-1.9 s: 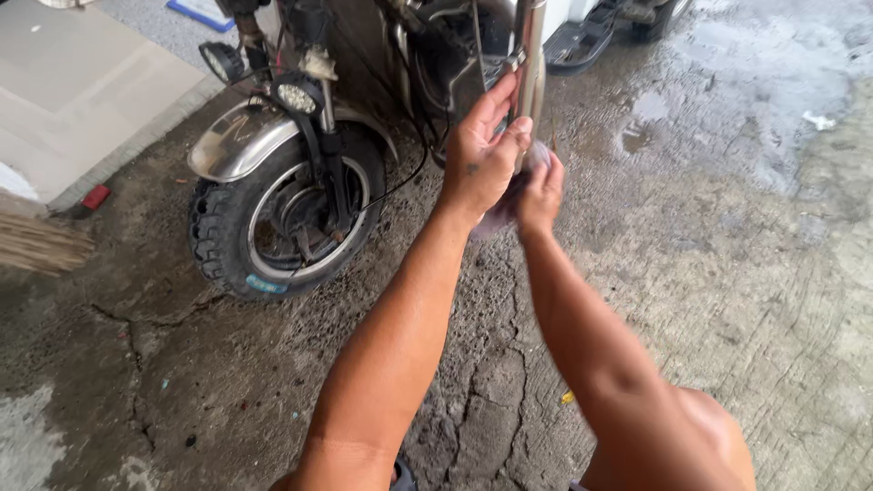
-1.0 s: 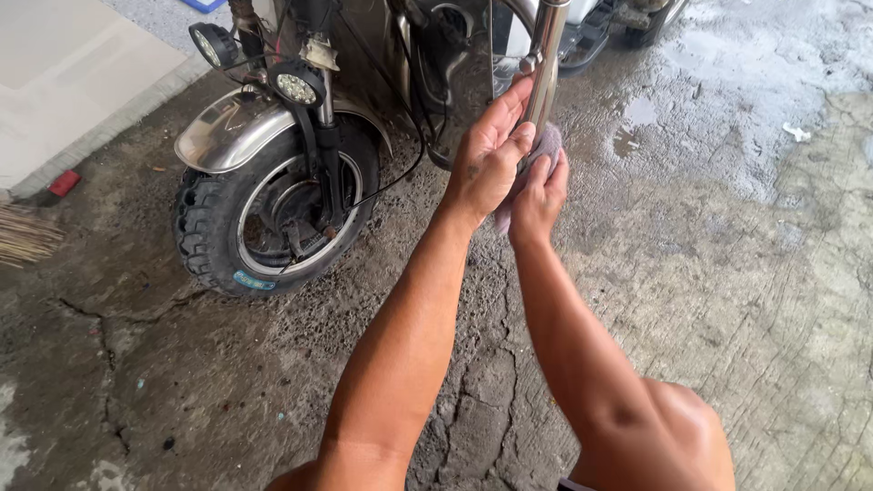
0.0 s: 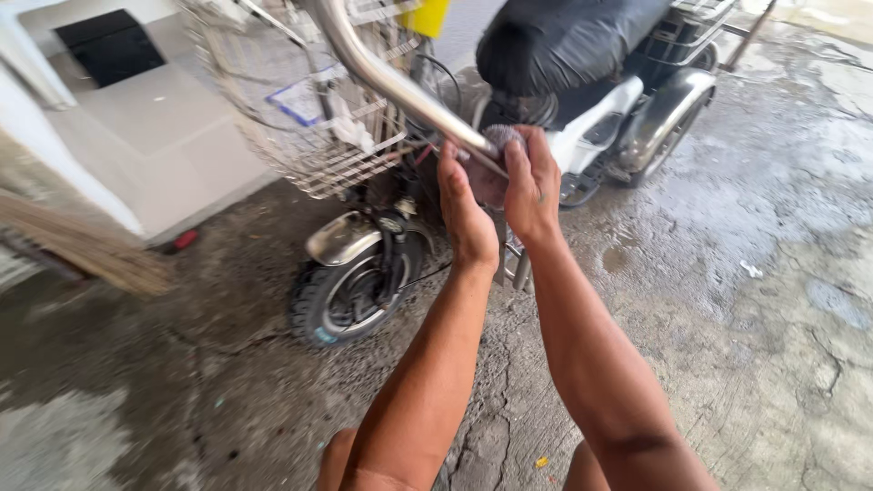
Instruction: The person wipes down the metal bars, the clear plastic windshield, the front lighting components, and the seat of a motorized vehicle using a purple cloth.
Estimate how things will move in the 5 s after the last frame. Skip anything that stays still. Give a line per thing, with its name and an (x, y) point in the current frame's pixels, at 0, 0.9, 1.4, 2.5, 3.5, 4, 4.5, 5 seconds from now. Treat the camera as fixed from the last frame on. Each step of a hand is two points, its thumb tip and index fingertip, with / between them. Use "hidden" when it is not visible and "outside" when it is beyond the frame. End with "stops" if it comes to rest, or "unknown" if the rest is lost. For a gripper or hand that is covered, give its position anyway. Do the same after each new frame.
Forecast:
purple cloth: (495, 157) (497, 107) outside outside outside outside outside outside
left hand: (443, 169)/(450, 135) (455, 137)/(440, 135) outside outside outside outside outside outside
right hand: (513, 141)/(506, 138) (528, 64)/(505, 77) outside outside outside outside outside outside

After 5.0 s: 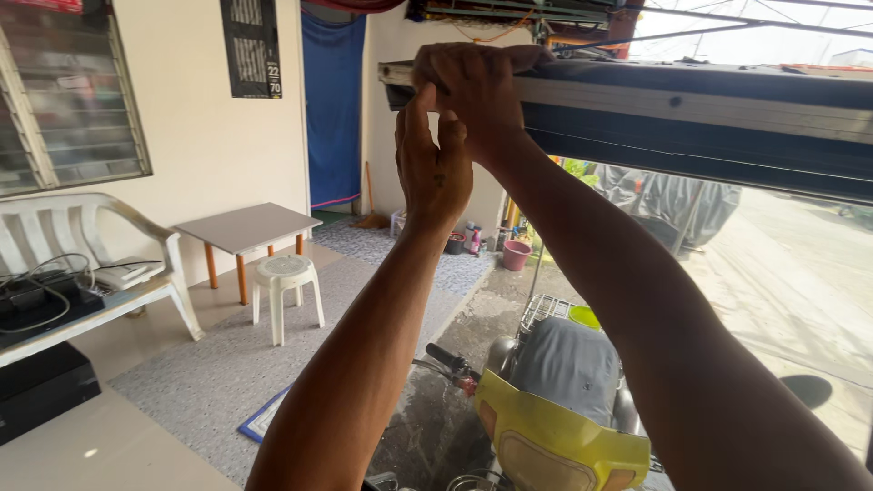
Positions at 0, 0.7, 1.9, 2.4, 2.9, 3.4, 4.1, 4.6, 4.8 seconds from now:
purple cloth: (477, 60) (593, 105) outside outside outside outside (871, 92) outside (822, 76)
left hand: (453, 115)/(429, 87) (532, 116)/(520, 92) outside outside outside outside outside outside outside
right hand: (446, 115)/(427, 75) (576, 170)/(560, 153) outside outside outside (858, 89)/outside (809, 124)/(859, 88) (828, 99)/(872, 60) (815, 79)/(846, 51)

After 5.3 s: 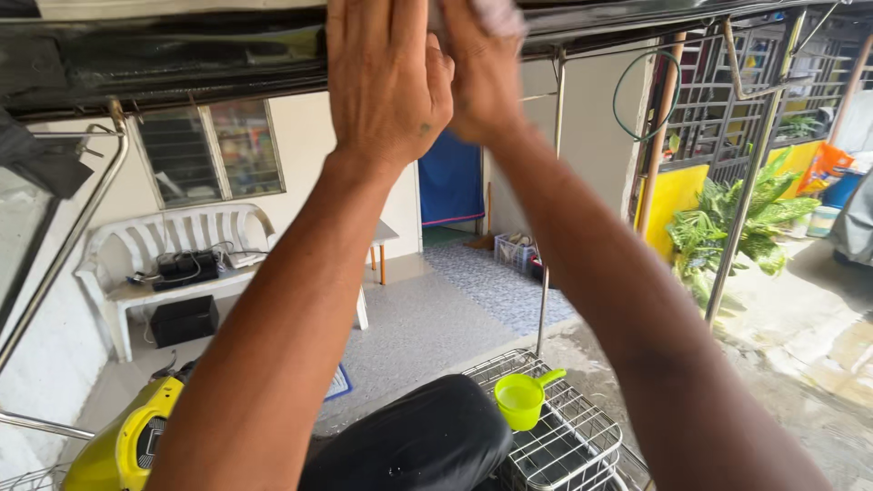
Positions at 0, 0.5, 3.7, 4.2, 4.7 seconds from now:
purple cloth: (488, 16) (500, 54) (596, 121) (600, 237) (602, 321)
left hand: (432, 45)/outside (446, 65)/(449, 3) (613, 113)/(620, 99) (627, 230)/(612, 238) (587, 306)/(585, 316)
right hand: (437, 64)/(442, 6) (538, 21)/(534, 16) (624, 70)/(630, 105) (596, 222)/(604, 234) (597, 311)/(592, 304)

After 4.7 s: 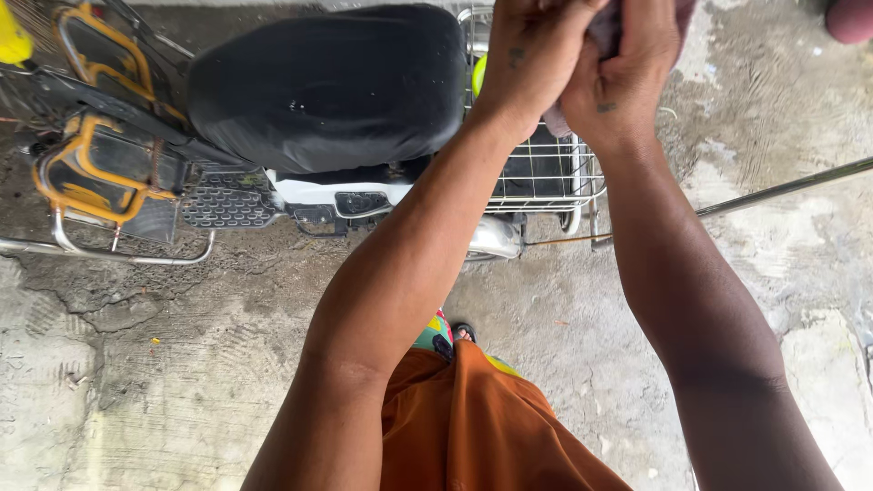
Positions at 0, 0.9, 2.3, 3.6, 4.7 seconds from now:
purple cloth: (607, 34) (527, 100) (529, 106) (546, 68) (546, 64)
left hand: outside/(597, 9) (523, 80)/(522, 90) (508, 90)/(525, 91) (556, 41)/(537, 65) (560, 46)/(556, 57)
right hand: (601, 8)/outside (531, 86)/(535, 86) (527, 82)/(522, 86) (563, 48)/(554, 59) (528, 101)/(533, 89)

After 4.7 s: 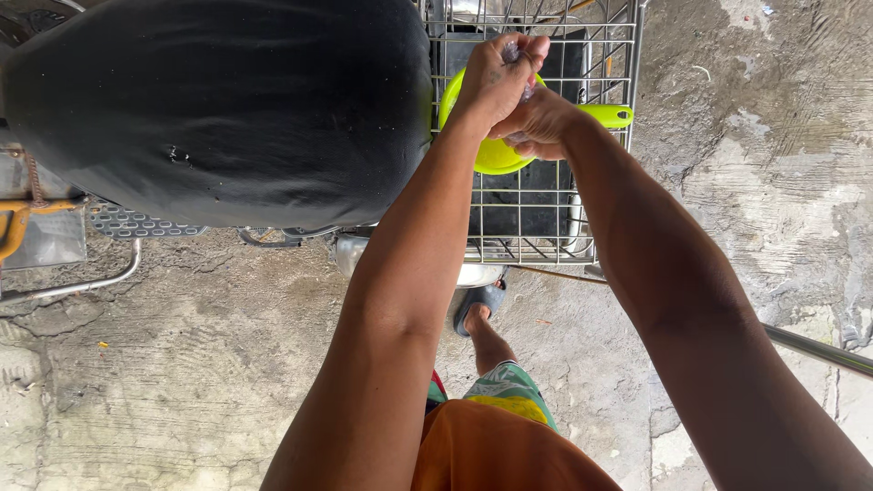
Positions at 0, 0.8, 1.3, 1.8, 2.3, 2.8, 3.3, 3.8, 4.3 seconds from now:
purple cloth: (521, 75) (532, 107) (542, 133) hidden hidden hidden (539, 150) (472, 216) (351, 213)
left hand: (545, 46)/(540, 57) (520, 26)/(510, 60) (607, 47)/(590, 60) (550, 19)/(541, 21) (508, 32)/(509, 46) (534, 38)/(516, 45) (511, 123)/(524, 132) (431, 172)/(439, 165) (289, 181)/(295, 180)
right hand: (490, 136)/(498, 118) (479, 122)/(507, 117) (556, 112)/(507, 120) (487, 110)/(495, 106) (492, 129)/(517, 115) (487, 126)/(520, 98) (616, 138)/(606, 131) (521, 198)/(512, 189) (354, 208)/(338, 181)

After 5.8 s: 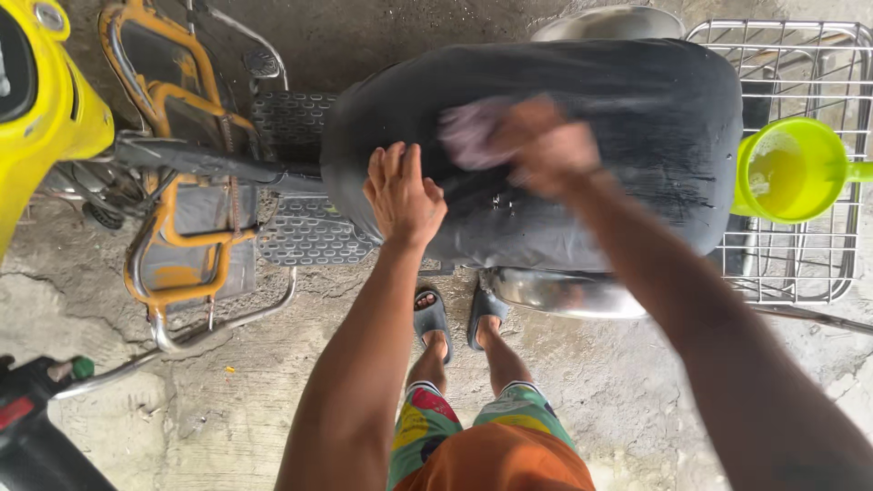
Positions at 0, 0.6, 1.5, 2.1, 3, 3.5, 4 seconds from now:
purple cloth: (480, 132) (413, 123) (411, 191) (445, 168) (702, 210) (696, 217) (671, 258)
left hand: (427, 181)/(413, 146) (404, 159)/(391, 126) (372, 180)/(367, 177) (451, 196)/(438, 188) (548, 280)/(538, 266) (566, 278)/(552, 270) (613, 290)/(594, 272)
right hand: (517, 155)/(495, 141) (446, 162)/(399, 150) (407, 255)/(386, 232) (463, 247)/(450, 221) (682, 257)/(711, 233) (645, 251)/(648, 227) (651, 265)/(648, 246)

